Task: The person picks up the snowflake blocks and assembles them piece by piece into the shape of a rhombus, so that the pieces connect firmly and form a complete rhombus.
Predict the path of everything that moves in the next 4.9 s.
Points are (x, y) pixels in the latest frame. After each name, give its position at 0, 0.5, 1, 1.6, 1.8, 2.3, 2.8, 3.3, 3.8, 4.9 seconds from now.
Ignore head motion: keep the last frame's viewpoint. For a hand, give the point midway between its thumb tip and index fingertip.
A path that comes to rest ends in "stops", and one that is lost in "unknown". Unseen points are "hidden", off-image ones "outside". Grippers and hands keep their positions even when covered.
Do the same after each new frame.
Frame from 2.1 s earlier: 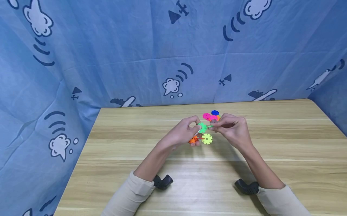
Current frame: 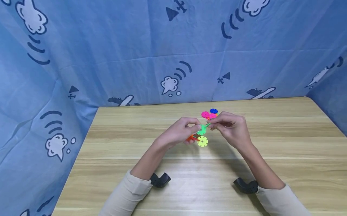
multicolored snowflake block assembly: (198, 136) (198, 137) (197, 136) (197, 127) (196, 126) (196, 125) (195, 124) (194, 122) (194, 122) (194, 124)
light green snowflake block: (207, 125) (206, 127) (205, 126) (199, 113) (195, 111) (196, 110) (194, 110) (192, 106) (191, 106) (193, 109)
dark green snowflake block: hidden hidden hidden (197, 136) (198, 139) (198, 145) (201, 147) (205, 133) (210, 120) (207, 123)
left hand: (208, 131) (208, 131) (207, 130) (202, 119) (200, 118) (204, 120) (207, 122) (206, 118) (205, 118) (204, 122)
right hand: (215, 124) (215, 125) (213, 126) (208, 131) (203, 141) (209, 142) (204, 149) (210, 133) (216, 121) (216, 123)

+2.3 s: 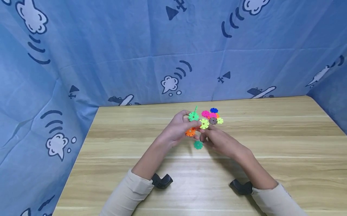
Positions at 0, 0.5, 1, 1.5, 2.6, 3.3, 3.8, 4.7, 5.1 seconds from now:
dark green snowflake block: (198, 145) (201, 146) (205, 133) (211, 120) (207, 122) (207, 123) (210, 117) (206, 113) (205, 114)
brown snowflake block: (213, 121) (213, 121) hidden hidden hidden hidden hidden (215, 128) (218, 131)
left hand: (205, 119) (207, 121) (206, 118) (205, 117) (204, 122) (205, 124) (206, 117) (201, 110) (200, 111)
right hand: (209, 142) (204, 148) (211, 132) (216, 121) (217, 122) (214, 123) (216, 115) (219, 132) (221, 137)

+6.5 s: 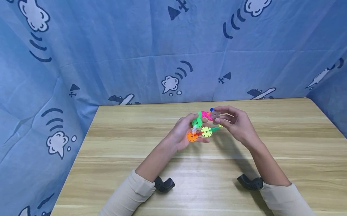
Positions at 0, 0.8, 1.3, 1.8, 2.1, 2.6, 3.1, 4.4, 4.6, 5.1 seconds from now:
light green snowflake block: (200, 116) (204, 121) (206, 122) (208, 122) (208, 122) (206, 118) (203, 115) (195, 115) stops
dark green snowflake block: (215, 129) (216, 135) (215, 137) (215, 136) (215, 136) (216, 132) (215, 129) (209, 122) stops
brown snowflake block: (215, 115) (211, 115) (211, 118) (211, 119) (211, 120) (209, 112) (205, 110) (196, 109) stops
yellow snowflake block: (220, 125) (220, 125) (220, 125) (220, 125) (220, 125) (220, 125) (220, 123) (220, 122) (219, 119) (216, 117)
left hand: (210, 117) (214, 122) (216, 125) (217, 126) (217, 127) (215, 122) (213, 119) (211, 120) stops
right hand: (220, 115) (217, 115) (216, 118) (216, 117) (216, 118) (220, 113) (226, 124) (225, 123) (224, 120) (221, 118)

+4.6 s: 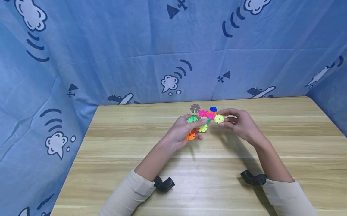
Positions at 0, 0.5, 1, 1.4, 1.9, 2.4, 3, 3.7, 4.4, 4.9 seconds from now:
yellow snowflake block: (219, 119) (216, 116) (215, 117) (213, 119) (212, 120) (210, 115) stops
right hand: (224, 120) (221, 117) (220, 117) (218, 118) (217, 120) (218, 115) (218, 114) (216, 116) (217, 116) (220, 110)

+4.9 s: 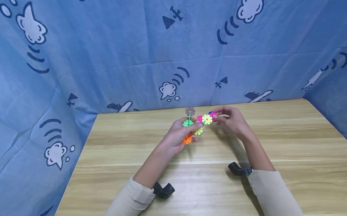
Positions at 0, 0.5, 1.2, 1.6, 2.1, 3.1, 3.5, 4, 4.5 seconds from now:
multicolored snowflake block assembly: (193, 129) (195, 131) (198, 133) (198, 134) (198, 136) (197, 133) stops
light green snowflake block: (189, 117) (191, 120) (196, 124) (196, 124) (197, 126) (194, 122) (193, 120) stops
dark green snowflake block: (204, 124) (206, 127) (208, 130) (207, 133) (209, 137) (207, 133) (207, 130) stops
brown snowflake block: (190, 112) (193, 114) (197, 117) (199, 119) (200, 120) (196, 117) (193, 114) stops
yellow snowflake block: (207, 119) (210, 123) (212, 125) (213, 129) (215, 135) (213, 130) (212, 126) stops
pink snowflake block: (213, 116) (209, 114) (207, 114) (206, 113) (204, 114) (199, 110) (194, 108) stops
left hand: (206, 122) (205, 121) (206, 120) (205, 119) (207, 122) (204, 118) (201, 114) (203, 114) (200, 112)
right hand: (218, 115) (215, 113) (211, 112) (212, 112) (209, 113) (210, 110) (211, 122) (212, 124) (214, 132)

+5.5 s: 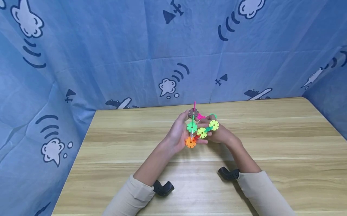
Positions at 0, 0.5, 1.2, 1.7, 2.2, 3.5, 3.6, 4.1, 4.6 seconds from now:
multicolored snowflake block assembly: (197, 130) (198, 131) (198, 132) (196, 131) (194, 129) (192, 128) (193, 128) (191, 126) (191, 126)
light green snowflake block: (193, 120) (194, 120) (195, 121) (193, 121) (191, 119) (186, 117) (186, 117) (183, 115) (183, 115)
brown snowflake block: (194, 113) (195, 114) (196, 115) (194, 114) (192, 113) (187, 112) (186, 112) (183, 110) (183, 110)
yellow snowflake block: (214, 125) (215, 126) (215, 129) (212, 127) (210, 124) (208, 120) (208, 120) (206, 117) (205, 116)
pink snowflake block: (195, 106) (196, 107) (197, 107) (195, 108) (193, 106) (187, 105) (187, 105) (183, 103) (183, 103)
orange snowflake block: hidden hidden hidden (205, 115) (208, 111) (209, 111) (209, 111) (206, 108) (205, 108)
left hand: (201, 111) (200, 111) (204, 112) (202, 113) (200, 110) (206, 118) (206, 118) (203, 116) (203, 116)

